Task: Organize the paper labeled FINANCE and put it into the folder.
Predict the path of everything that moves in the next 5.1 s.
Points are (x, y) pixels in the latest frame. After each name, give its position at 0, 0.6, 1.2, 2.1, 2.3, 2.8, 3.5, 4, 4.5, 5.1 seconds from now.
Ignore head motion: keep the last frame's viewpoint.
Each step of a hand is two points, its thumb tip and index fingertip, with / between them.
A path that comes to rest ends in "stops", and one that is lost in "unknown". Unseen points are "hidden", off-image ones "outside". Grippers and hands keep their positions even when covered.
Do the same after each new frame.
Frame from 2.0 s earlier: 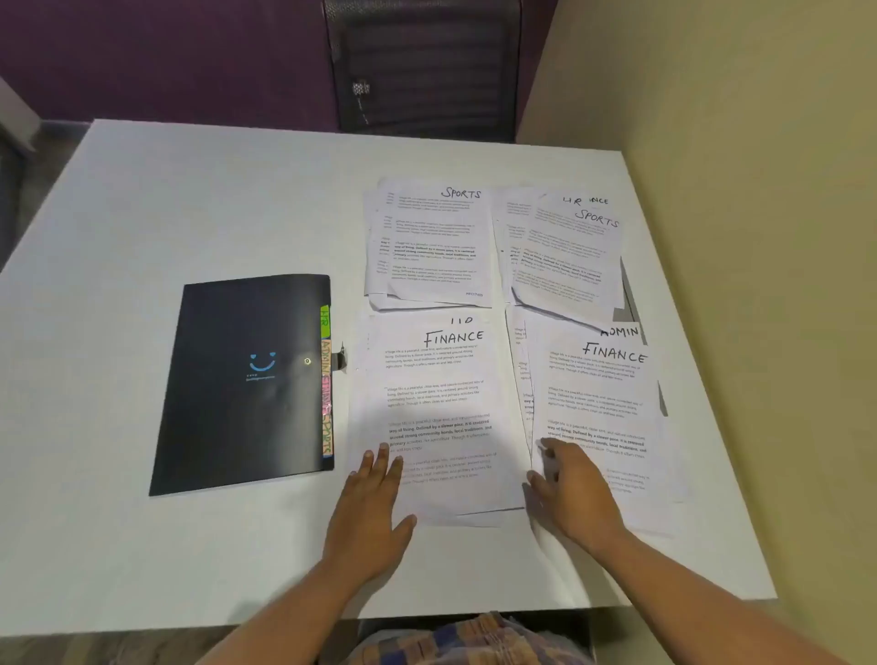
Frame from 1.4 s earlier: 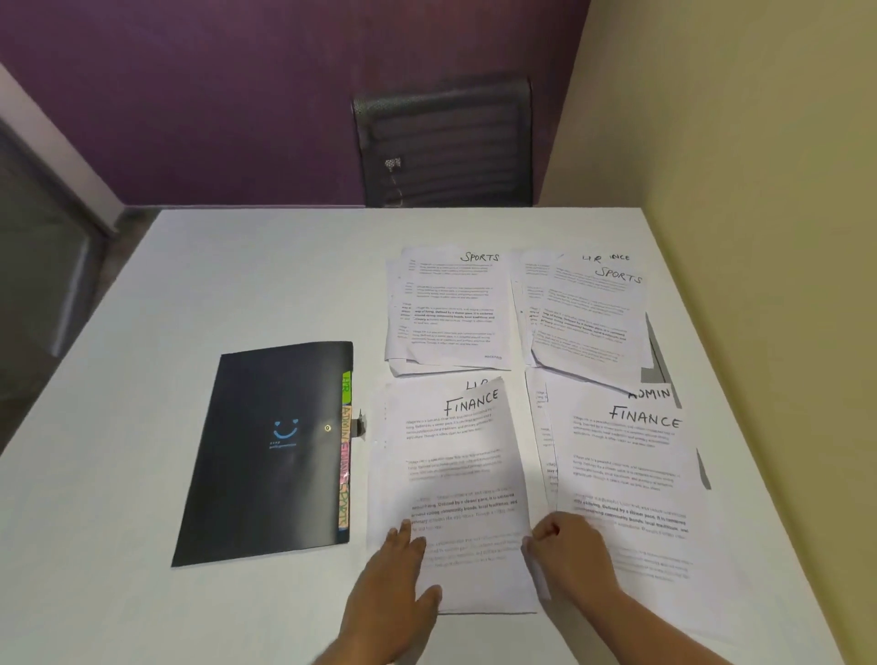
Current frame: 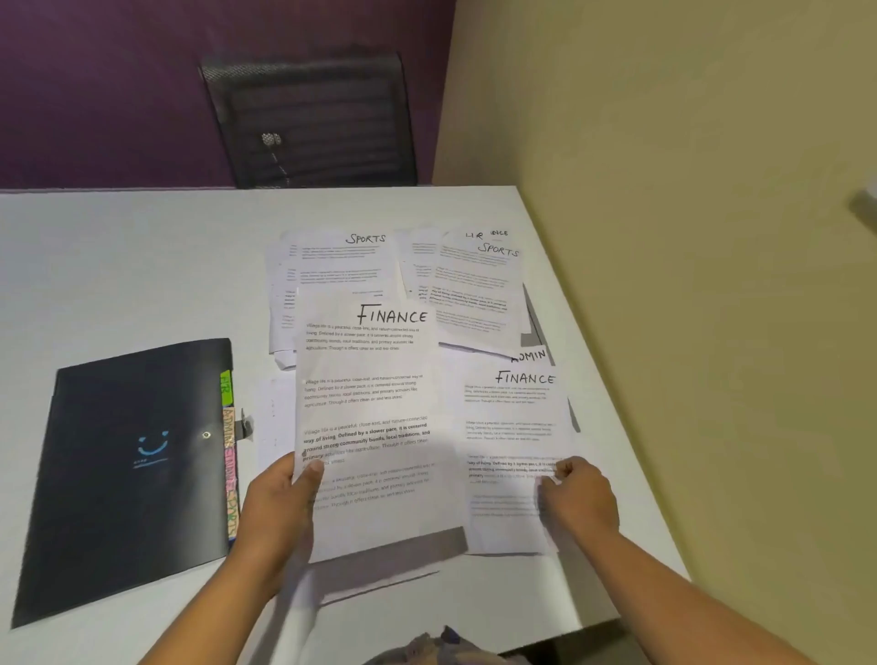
paper with large FINANCE heading: (377, 425) (384, 440) (377, 433) (394, 423) (390, 405) (402, 345) hidden hidden hidden hidden
paper labeled FINANCE: (514, 457) (519, 456) (545, 446) (395, 475) (389, 469) (382, 396) (384, 411) (389, 419) (451, 485) (472, 477)
paper with large ADMIN heading: hidden hidden hidden hidden hidden hidden (336, 519) (336, 519) (338, 488) (342, 502)
left hand: (318, 462)/(336, 456) (329, 484)/(343, 474) (320, 478)/(332, 465) (292, 442)/(338, 447) (334, 461)/(332, 439) (332, 418)/(327, 393) (347, 435)/(331, 411) (345, 459)/(336, 443) (308, 507)/(268, 503) (299, 514)/(294, 508)
right hand: (546, 479)/(555, 469) (543, 488)/(583, 481) (581, 478)/(590, 486) (454, 460)/(443, 448) (457, 467)/(440, 452) (432, 409)/(429, 397) (417, 432)/(416, 414) (440, 429)/(440, 441) (491, 476)/(487, 484) (512, 475)/(507, 472)

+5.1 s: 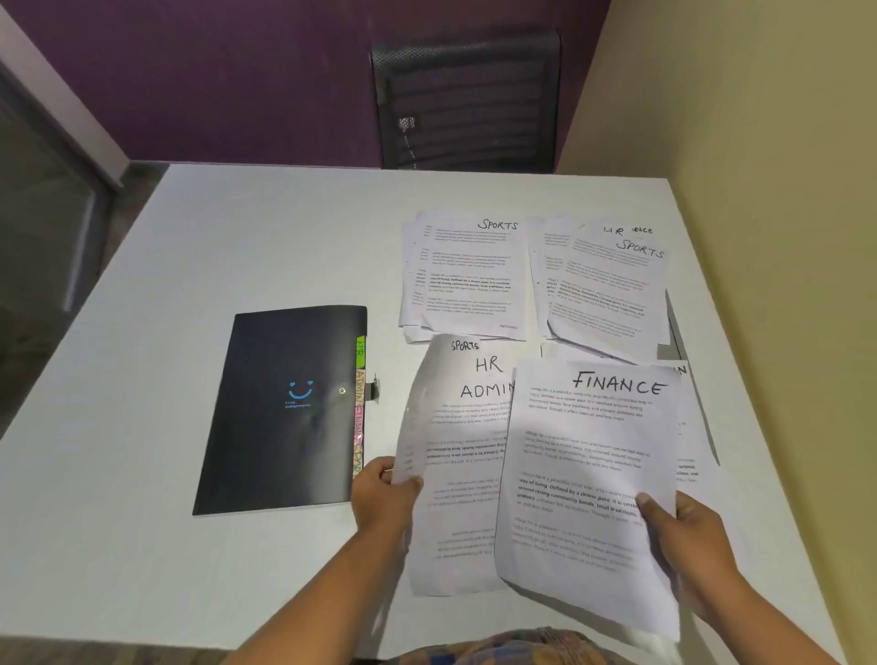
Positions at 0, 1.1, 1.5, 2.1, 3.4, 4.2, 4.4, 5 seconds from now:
paper labeled FINANCE: (592, 487) (522, 421) (513, 418) (521, 417) (517, 413) (525, 424) (524, 411) (523, 315)
paper with large ADMIN heading: (463, 480) (465, 506) stops
paper labeled ADMIN: (688, 446) (638, 455) (639, 469) (655, 504) (634, 500) (650, 508) stops
left hand: (417, 481)/(414, 475) (463, 433)/(471, 431) (459, 437)/(461, 426) (470, 435)/(472, 422) (463, 435)/(467, 421) (479, 425)/(480, 401) (476, 406)/(479, 382) (464, 347)/(477, 345)
right hand: (638, 495)/(632, 491) (680, 460)/(674, 453) (681, 502)/(704, 509) (724, 579)/(719, 554) (699, 537)/(750, 525) (558, 435)/(569, 414) (564, 419)/(570, 412) (583, 322)/(574, 332)

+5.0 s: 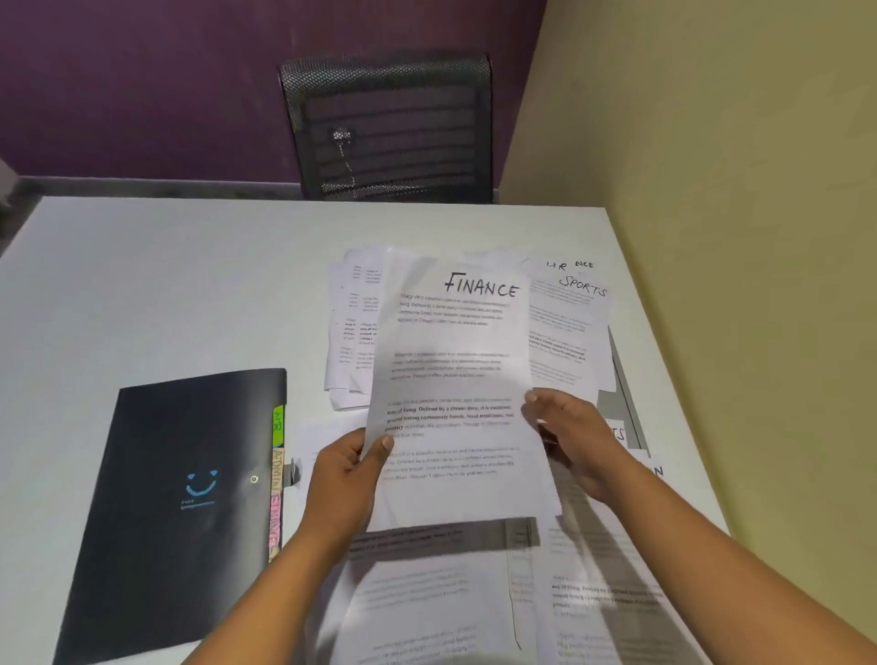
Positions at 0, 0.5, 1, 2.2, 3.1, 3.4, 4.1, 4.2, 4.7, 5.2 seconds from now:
paper with large FINANCE heading: hidden hidden hidden hidden hidden hidden (407, 387) (412, 395) (416, 374) (459, 336)
paper labeled FINANCE: (456, 391) (433, 347) (419, 382) (426, 388) (425, 387) (424, 386) hidden hidden hidden hidden
paper with small bold FINANCE heading: (582, 266) (582, 266) (582, 266) (600, 292) (635, 314) (681, 253) (470, 407) (474, 420) (463, 416) (463, 380)
paper labeled SPORTS: (559, 340) (551, 340) (538, 348) (551, 354) (559, 353) stops
paper labeled HR: (555, 266) (555, 266) (563, 270) (564, 267) (571, 279) stops
left hand: (389, 438)/(404, 432) (375, 391)/(384, 384) (380, 412)/(385, 415) (381, 419)/(385, 413) (381, 419)/(385, 412) (380, 417)/(384, 412) (399, 452)/(398, 435) (408, 472)/(402, 440) (404, 442)/(404, 412) (411, 423)/(406, 406)
right hand: (523, 395)/(514, 403) (564, 383)/(591, 397) (577, 390)/(599, 396) (583, 349)/(603, 356) (680, 318)/(677, 326) (739, 259)/(748, 263) (525, 421)/(529, 420) (508, 433)/(510, 423) (492, 458)/(489, 430) (495, 412)/(509, 380)

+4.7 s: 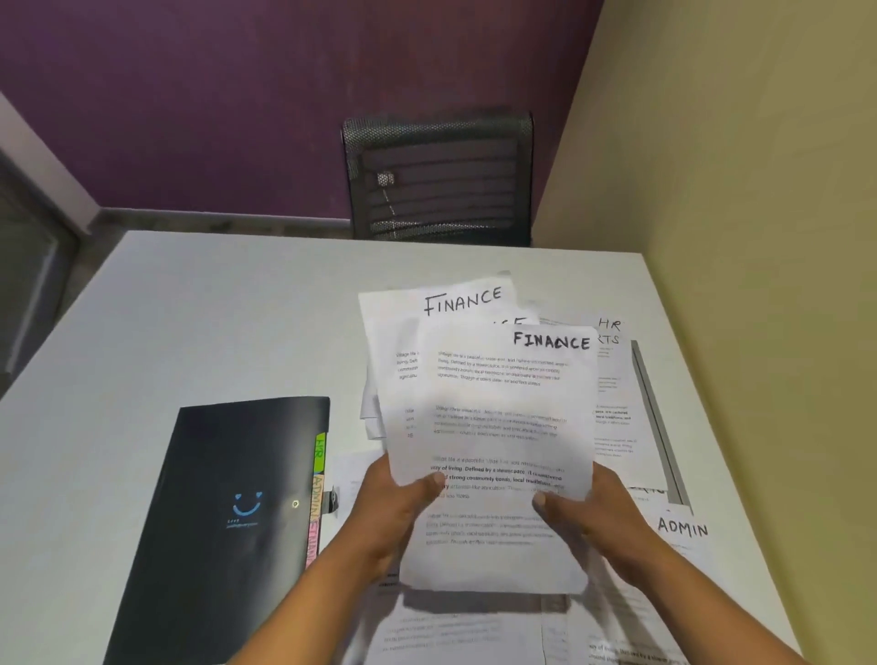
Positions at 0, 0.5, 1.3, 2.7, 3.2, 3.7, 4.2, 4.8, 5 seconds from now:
paper with large FINANCE heading: (459, 411) (502, 378) hidden hidden hidden hidden hidden hidden hidden
paper with small bold FINANCE heading: (502, 455) (505, 418) (508, 442) (529, 420) stops
paper labeled SPORTS: (451, 326) (451, 326) (451, 326) (442, 359) (451, 363) (455, 367) (457, 368) (446, 372) (446, 372)
left hand: (446, 477)/(446, 448) (453, 459)/(450, 442) (469, 450)/(465, 438) (416, 381)/(386, 384) (403, 401)/(412, 382) (420, 368)/(412, 380) (419, 399)/(405, 385) (381, 340)/(390, 358) (392, 357)/(363, 329)
right hand: (531, 500)/(528, 471) (536, 454)/(551, 423) (539, 461)/(551, 437) (563, 424)/(562, 426) stops

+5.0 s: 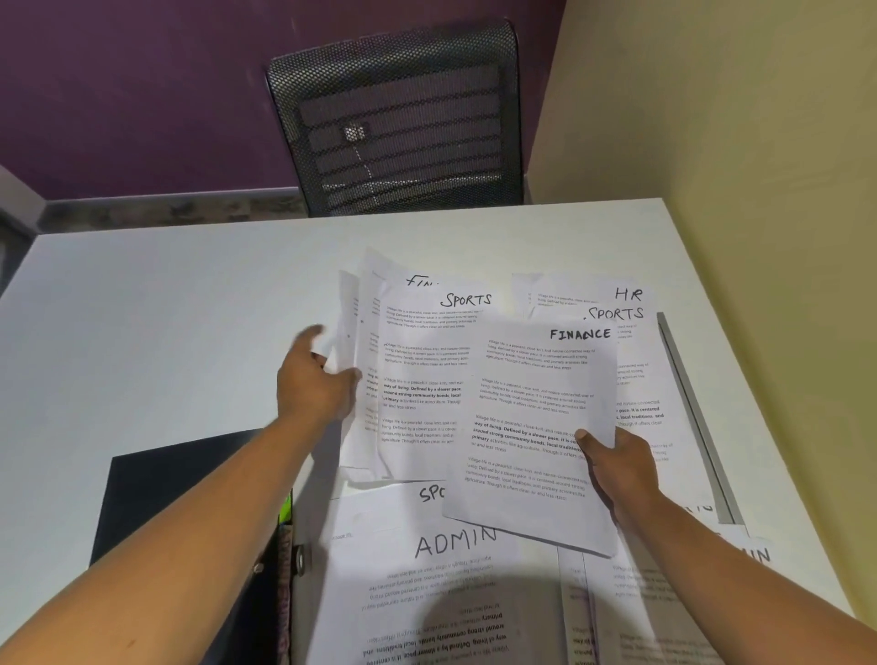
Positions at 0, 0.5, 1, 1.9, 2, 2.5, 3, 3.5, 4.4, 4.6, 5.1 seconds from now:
paper with small bold FINANCE heading: (536, 429) (537, 426) (538, 429) (573, 640) (565, 658) outside hidden hidden hidden hidden hidden
hole-punched paper labeled FINANCE: (391, 329) (362, 332) (287, 207) (491, 647) outside (518, 630) outside outside outside outside outside
black smiley folder: (181, 542) (181, 542) (181, 542) (181, 542) (181, 542) (181, 542) (181, 542) (181, 542) (181, 542) (181, 542) (164, 599)
left hand: (361, 372)/(322, 338) (316, 373)/(323, 393) (195, 291)/(200, 277) outside/(344, 615) outside/(386, 638) outside outside outside outside outside outside/(227, 640)
right hand: (580, 430)/(580, 427) (579, 429)/(580, 425) (580, 430)/(582, 426) outside/(555, 657) outside/(571, 644) outside/(605, 661) outside outside outside outside outside

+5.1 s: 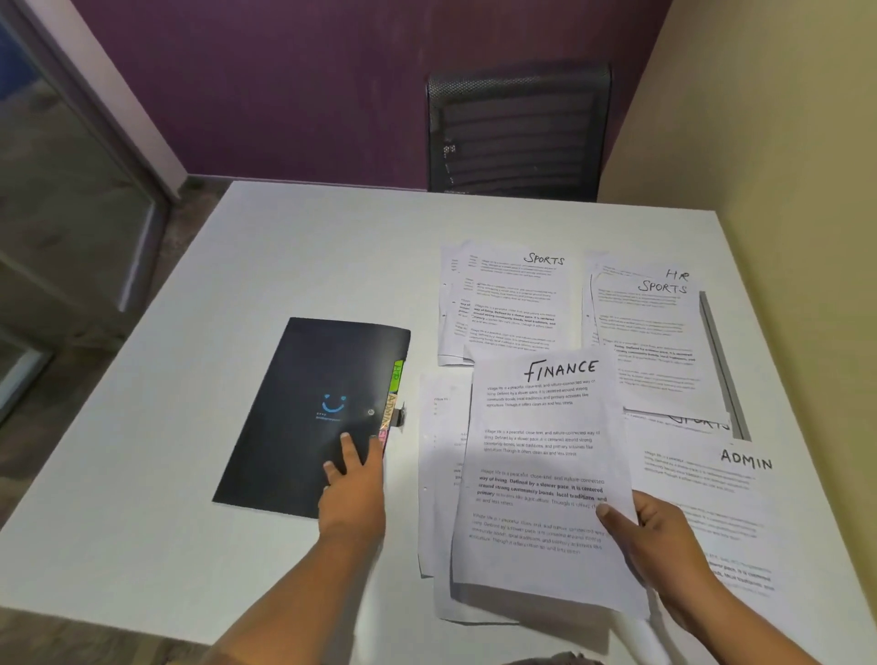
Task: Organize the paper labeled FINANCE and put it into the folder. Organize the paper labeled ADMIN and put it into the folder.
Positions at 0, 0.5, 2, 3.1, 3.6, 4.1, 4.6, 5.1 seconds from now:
hole-punched paper labeled FINANCE: (545, 473) (520, 441) (412, 400) (395, 413) hidden hidden hidden hidden
black smiley folder: (318, 414) (311, 405) (326, 413) (337, 407) (329, 408) stops
paper with large ADMIN heading: (510, 518) (510, 518) (510, 518) (510, 518) (510, 518) (510, 518) (481, 495) (505, 503)
paper labeled ADMIN: (713, 535) (713, 535) (713, 535) (713, 535) (713, 535) (713, 535) (713, 535) (704, 551)
left hand: (372, 506)/(368, 434) (349, 458)/(331, 427) (357, 474)/(350, 421) (388, 474)/(373, 421) (384, 482)/(373, 438) (384, 485)/(372, 427) (458, 503)/(414, 485) (479, 520)/(428, 490)
right hand: (603, 506)/(586, 505) (572, 465)/(559, 467) (448, 418)/(443, 426) (489, 467)/(489, 465) (605, 547)/(593, 543) (602, 557)/(597, 555) (680, 539)/(676, 529) (748, 585)/(800, 577)

